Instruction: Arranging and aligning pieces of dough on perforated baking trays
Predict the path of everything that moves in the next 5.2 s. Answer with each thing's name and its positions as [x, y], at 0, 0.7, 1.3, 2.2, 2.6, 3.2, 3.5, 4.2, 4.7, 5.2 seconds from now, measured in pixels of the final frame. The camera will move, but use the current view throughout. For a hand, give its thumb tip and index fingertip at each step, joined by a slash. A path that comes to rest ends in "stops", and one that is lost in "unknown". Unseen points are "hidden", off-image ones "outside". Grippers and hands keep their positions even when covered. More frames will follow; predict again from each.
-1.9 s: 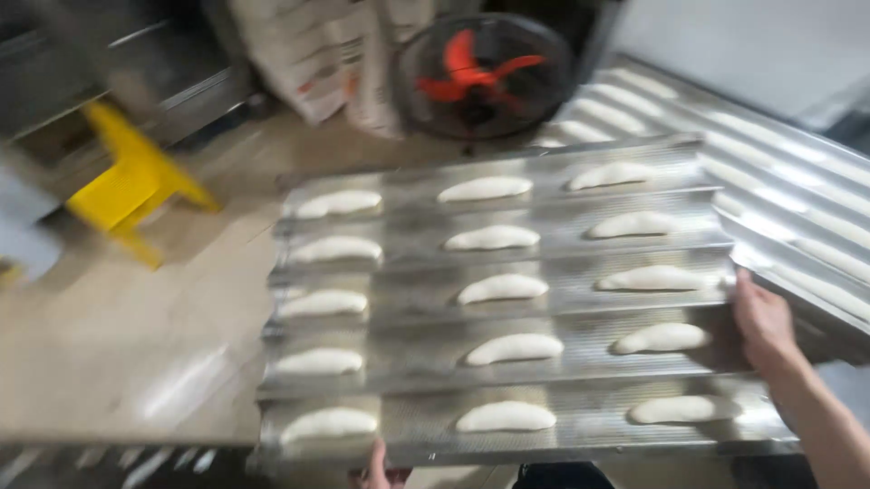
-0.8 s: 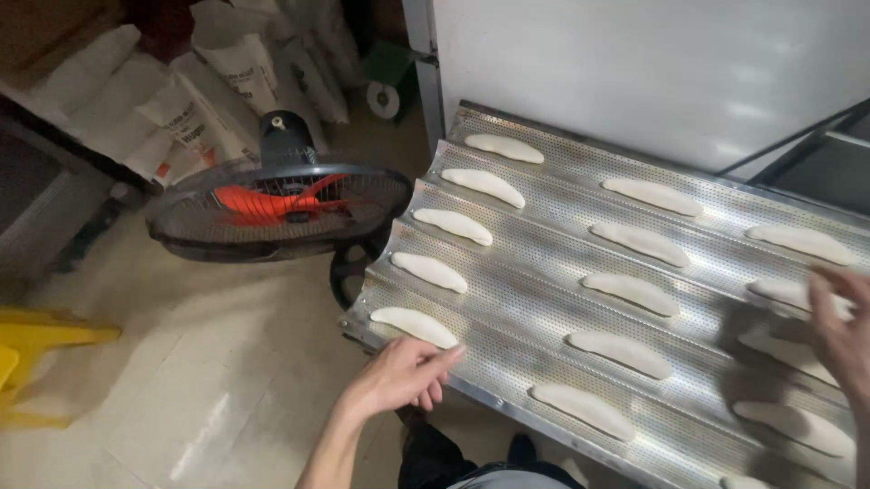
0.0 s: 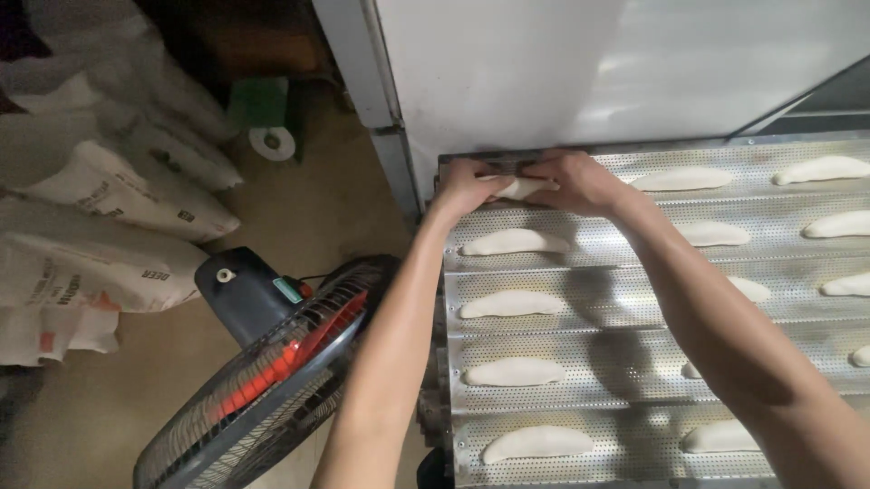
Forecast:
oblong dough piece: [514, 303] [514, 303] [514, 303] [514, 303] [477, 307] [506, 305] [511, 290] [521, 300] stops
left hand: [511, 177]/[499, 179] [476, 181]/[457, 180] [496, 220]/[496, 233] [476, 245]/[463, 233] [469, 252]/[464, 240] [505, 317]/[492, 301] [501, 287]/[494, 266] [477, 310]/[476, 299] [512, 364]/[511, 357] [523, 377]/[520, 350]
right hand: [527, 197]/[519, 176] [559, 194]/[556, 175] [501, 253]/[494, 238] [561, 254]/[553, 231] [479, 319]/[474, 305] [523, 321]/[518, 298] [539, 304]/[525, 281] [578, 312]/[567, 294] [510, 397]/[498, 377] [551, 382]/[540, 351]

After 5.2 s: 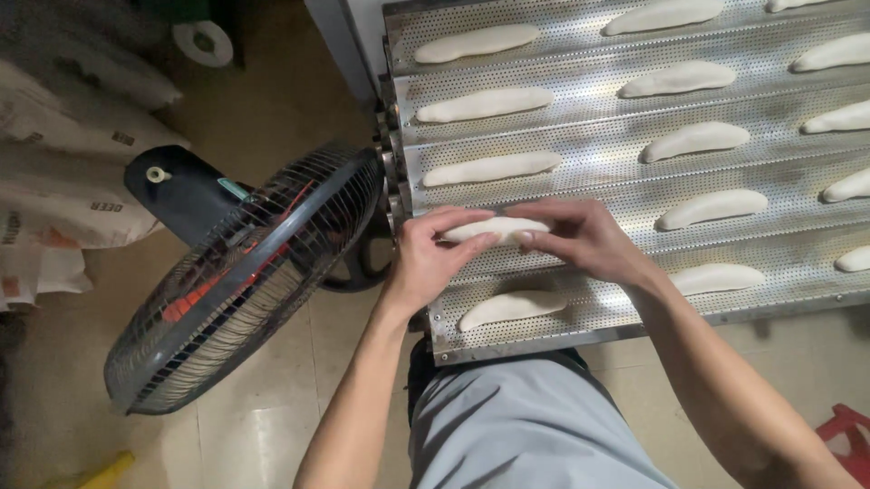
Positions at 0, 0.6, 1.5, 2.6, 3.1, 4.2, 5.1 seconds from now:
oblong dough piece: [495, 228] [509, 237] stops
oblong dough piece: [513, 307] [513, 307] [514, 320] [524, 321] [593, 295] stops
oblong dough piece: [662, 16] [662, 16] hidden hidden [683, 16] [702, 7] [718, 7]
oblong dough piece: [677, 79] [677, 79] [677, 79] [677, 79] [677, 79] [677, 79] [717, 70]
left hand: [494, 240]/[490, 213] [464, 245]/[458, 240] [530, 328]/[515, 311] [472, 321]/[463, 314] [650, 104]/[631, 96] outside/[646, 8] [747, 63]/[712, 58]
right hand: [524, 242]/[513, 214] [560, 240]/[558, 225] [545, 332]/[529, 307] [583, 317]/[577, 295] [667, 29]/[659, 8] [736, 6]/outside [759, 77]/[744, 55]

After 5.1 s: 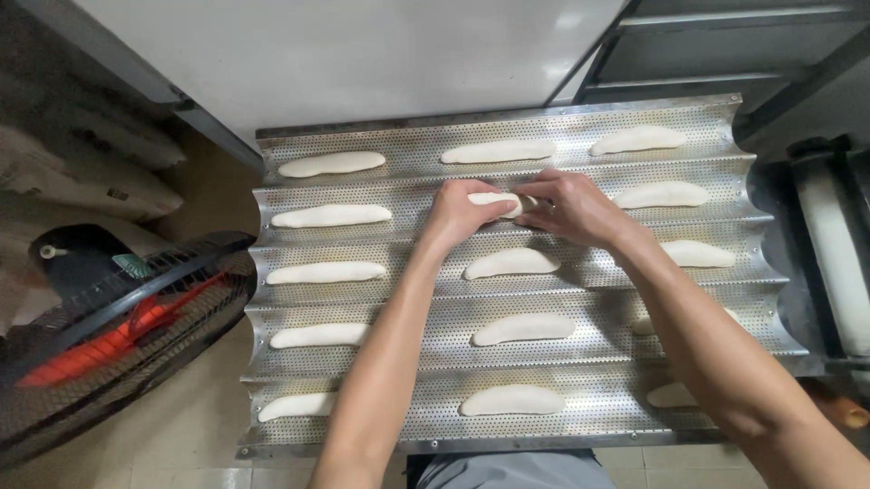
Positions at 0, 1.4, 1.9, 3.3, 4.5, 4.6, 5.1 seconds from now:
oblong dough piece: [523, 329] [523, 329] [523, 329] [527, 329] [506, 326] stops
left hand: [509, 204]/[497, 193] [486, 241]/[488, 255] [509, 252]/[505, 233] [518, 329]/[515, 320] [460, 340]/[452, 323] [462, 346]/[443, 318] [505, 414]/[503, 399]
right hand: [519, 216]/[510, 196] [490, 281]/[480, 265] [532, 267]/[519, 240] [523, 344]/[516, 329] [562, 344]/[555, 323] [544, 370]/[537, 351] [508, 449]/[503, 423]

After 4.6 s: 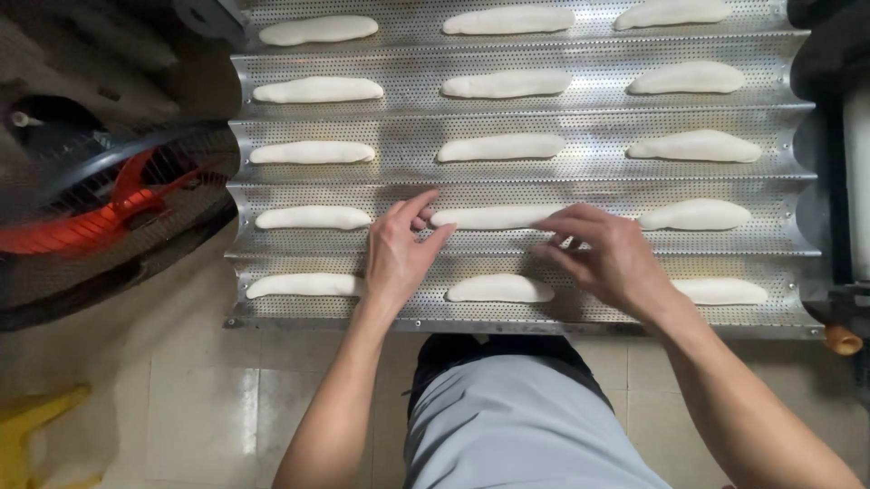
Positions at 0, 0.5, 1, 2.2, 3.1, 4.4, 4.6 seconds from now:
oblong dough piece: [499, 288] [485, 294] [492, 291] [522, 279] stops
oblong dough piece: [672, 14] [672, 14] hidden [669, 14] outside [711, 6] [711, 6]
oblong dough piece: [685, 79] [685, 79] [685, 79] [685, 79] [685, 79] [696, 67] [699, 61]
left hand: [449, 229]/[431, 200] [486, 289]/[487, 281] [464, 294]/[466, 259] [632, 73]/[623, 68] outside [743, 46]/[714, 50] [750, 46]/[717, 34]
right hand: [532, 251]/[527, 233] [487, 325]/[484, 301] [521, 310]/[514, 275] [675, 23]/outside outside [751, 65]/[743, 42] [758, 63]/[749, 36]

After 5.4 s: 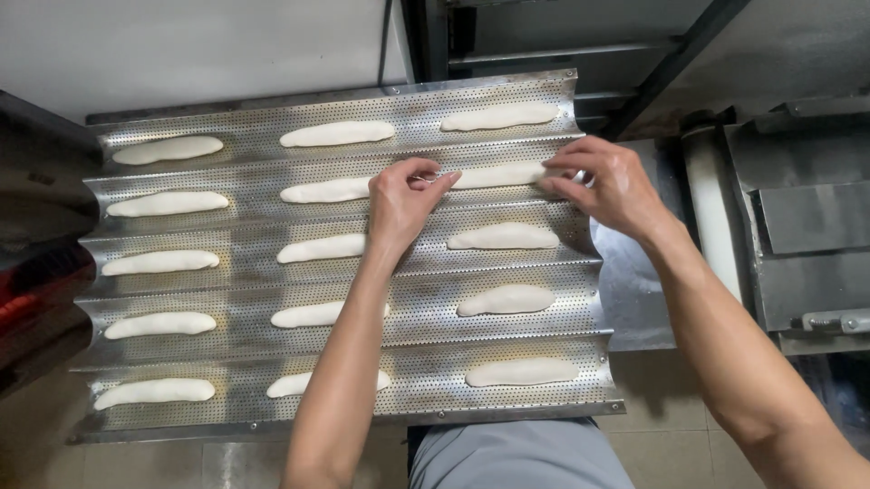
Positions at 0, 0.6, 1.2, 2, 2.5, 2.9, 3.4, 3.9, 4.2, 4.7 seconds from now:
oblong dough piece: [506, 300] [506, 300] [506, 300] [481, 306] [509, 289] [517, 292] [512, 296] [514, 300] [517, 309] [517, 309]
oblong dough piece: [522, 372] [522, 372] [522, 372] [522, 372] [522, 372] [522, 372] [522, 372] [522, 372] [495, 376] [524, 371]
left hand: [460, 183]/[440, 172] [509, 236]/[498, 227] [481, 239]/[477, 225] [471, 286]/[469, 283] [519, 303]/[508, 280] [493, 303]/[488, 285] [474, 306]/[461, 291] [468, 327]/[465, 316] [484, 379]/[487, 370] [521, 392]/[518, 368]
right hand: [540, 185]/[538, 170] [519, 250]/[510, 230] [545, 238]/[543, 219] [481, 322]/[472, 310] [536, 316]/[529, 283] [561, 302]/[558, 280] [576, 302]/[574, 285] [559, 335]/[555, 319] [490, 407]/[488, 394] [552, 400]/[539, 369]

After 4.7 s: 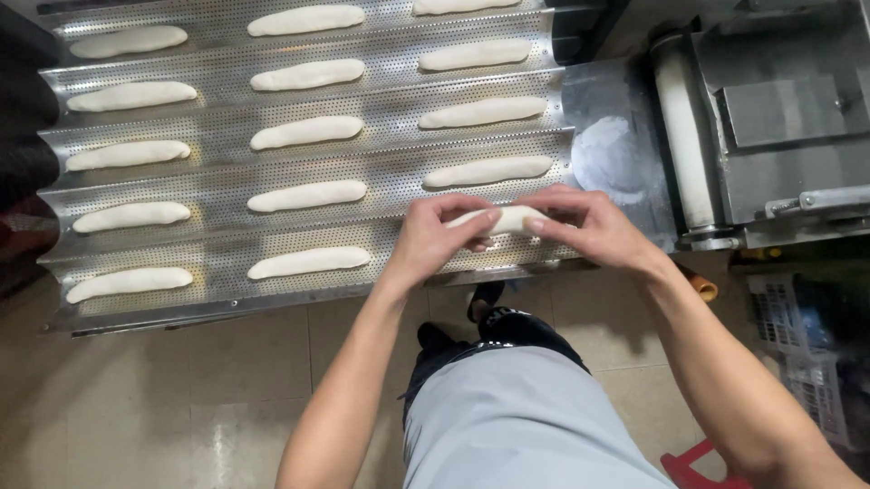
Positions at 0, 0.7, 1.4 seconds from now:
oblong dough piece: [500, 219] [498, 235] [494, 324]
left hand: [497, 220]/[494, 208] [454, 244]/[433, 237] [184, 431]/[214, 394]
right hand: [527, 229]/[514, 207] [552, 238]/[549, 220] [245, 381]/[229, 368]

